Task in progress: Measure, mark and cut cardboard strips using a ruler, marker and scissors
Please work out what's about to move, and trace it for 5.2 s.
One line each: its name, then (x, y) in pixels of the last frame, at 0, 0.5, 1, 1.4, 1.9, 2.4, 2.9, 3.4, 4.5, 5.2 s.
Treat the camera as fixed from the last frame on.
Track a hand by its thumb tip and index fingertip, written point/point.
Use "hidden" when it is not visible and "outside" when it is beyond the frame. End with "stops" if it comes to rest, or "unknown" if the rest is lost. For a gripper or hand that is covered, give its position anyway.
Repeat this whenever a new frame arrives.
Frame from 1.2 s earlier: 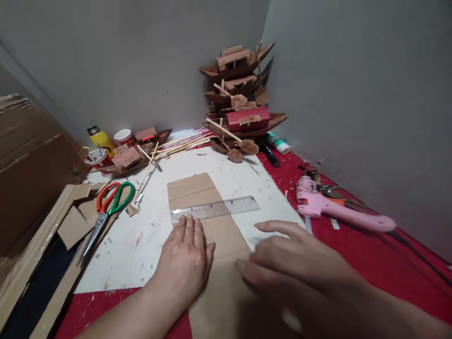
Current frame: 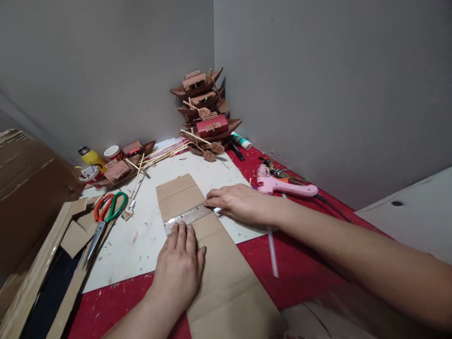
clear plastic ruler: (198, 213) (202, 211) (202, 212) (202, 213) (206, 220) (212, 226) (211, 228) (211, 228) (211, 226) (204, 220)
white marker with purple tip: (218, 210) (223, 205) (223, 206) (224, 207) (226, 214) (231, 220) (231, 221) (232, 220) (230, 220) (226, 211)
left hand: (200, 246)/(192, 226) (202, 245)/(194, 226) (203, 247)/(195, 227) (203, 248)/(195, 229) (207, 256)/(201, 238) (211, 261)/(204, 245) (212, 263)/(204, 245) (211, 263)/(204, 246) (209, 262)/(203, 244) (208, 261)/(204, 239)
right hand: (217, 211)/(205, 209) (221, 208)/(212, 205) (222, 210)/(213, 208) (221, 211)/(212, 207) (226, 216)/(218, 214) (231, 221)/(226, 224) (232, 223)/(223, 224) (233, 224)/(223, 224) (230, 224)/(221, 222) (224, 217)/(213, 212)

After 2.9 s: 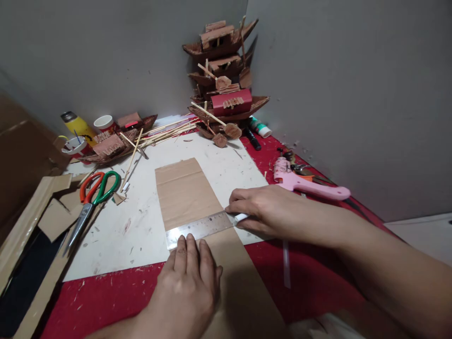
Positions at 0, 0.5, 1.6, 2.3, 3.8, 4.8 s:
clear plastic ruler: (215, 223) (217, 223) (216, 221) (208, 214) (196, 190) (201, 184)
white marker with purple tip: (241, 218) (242, 217) (240, 216) (236, 205) (217, 180) (220, 182)
left hand: (215, 264)/(207, 242) (213, 263)/(206, 243) (211, 261)/(206, 241) (211, 261)/(207, 236) (210, 259)/(205, 236) (197, 248)/(199, 229)
right hand: (242, 221)/(230, 219) (243, 221)/(230, 219) (239, 221)/(228, 217) (232, 212)/(219, 205) (215, 190)/(206, 184) (222, 192)/(216, 184)

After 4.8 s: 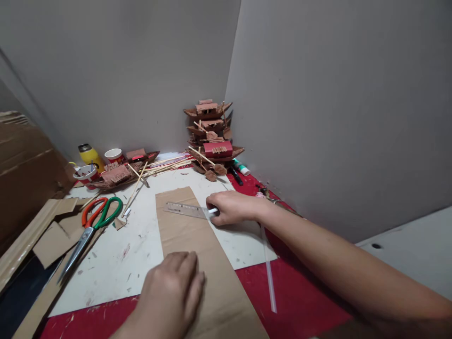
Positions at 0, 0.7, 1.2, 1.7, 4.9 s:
clear plastic ruler: (198, 212) (206, 222) (221, 192) (239, 181) (320, 131)
white marker with purple tip: (213, 211) (221, 220) (249, 194) (270, 185) (333, 191)
left hand: (195, 271)/(197, 254) (165, 219)/(161, 217) (156, 226)/(145, 233) (157, 192)/(150, 193) unknown
right hand: (215, 220)/(211, 213) (222, 238)/(221, 229) (234, 210)/(231, 205) (248, 197)/(247, 196) (331, 208)/(312, 186)

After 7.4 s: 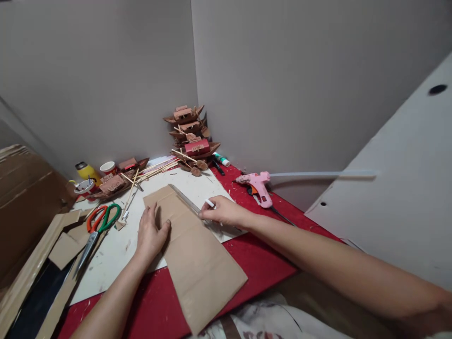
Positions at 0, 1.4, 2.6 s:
clear plastic ruler: (192, 205) (192, 216) (192, 224)
white marker with purple tip: (210, 203) (207, 215) (208, 222)
left hand: (168, 221)/(158, 204) (145, 207)/(145, 204) (200, 267)/(187, 232)

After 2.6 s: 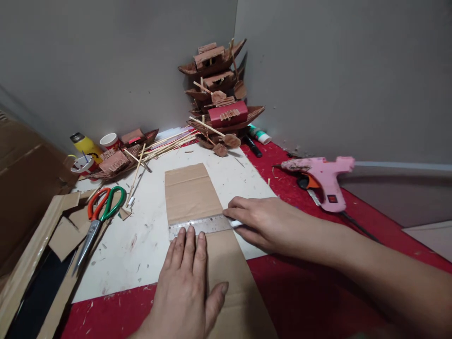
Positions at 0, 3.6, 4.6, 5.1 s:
white marker with purple tip: (237, 223) (349, 227) (235, 188) (238, 182)
left hand: (222, 282)/(206, 234) (217, 281)/(212, 238) (221, 283)/(207, 238) (211, 270)/(203, 236)
right hand: (238, 225)/(225, 221) (318, 150)/(284, 187) (230, 179)/(221, 186) (227, 178)/(222, 178)

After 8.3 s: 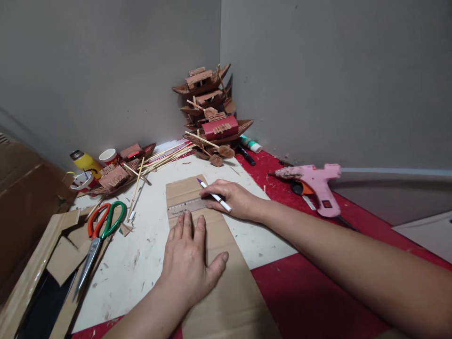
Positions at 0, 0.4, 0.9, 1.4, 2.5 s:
white marker with purple tip: (215, 195) (215, 195) (215, 195) (230, 179) (224, 184)
left hand: (221, 253)/(201, 217) (219, 249)/(196, 212) stops
right hand: (208, 204)/(200, 197) (208, 204)/(200, 196) (208, 204)/(201, 197) (217, 178)/(213, 175) (214, 185)/(210, 183)

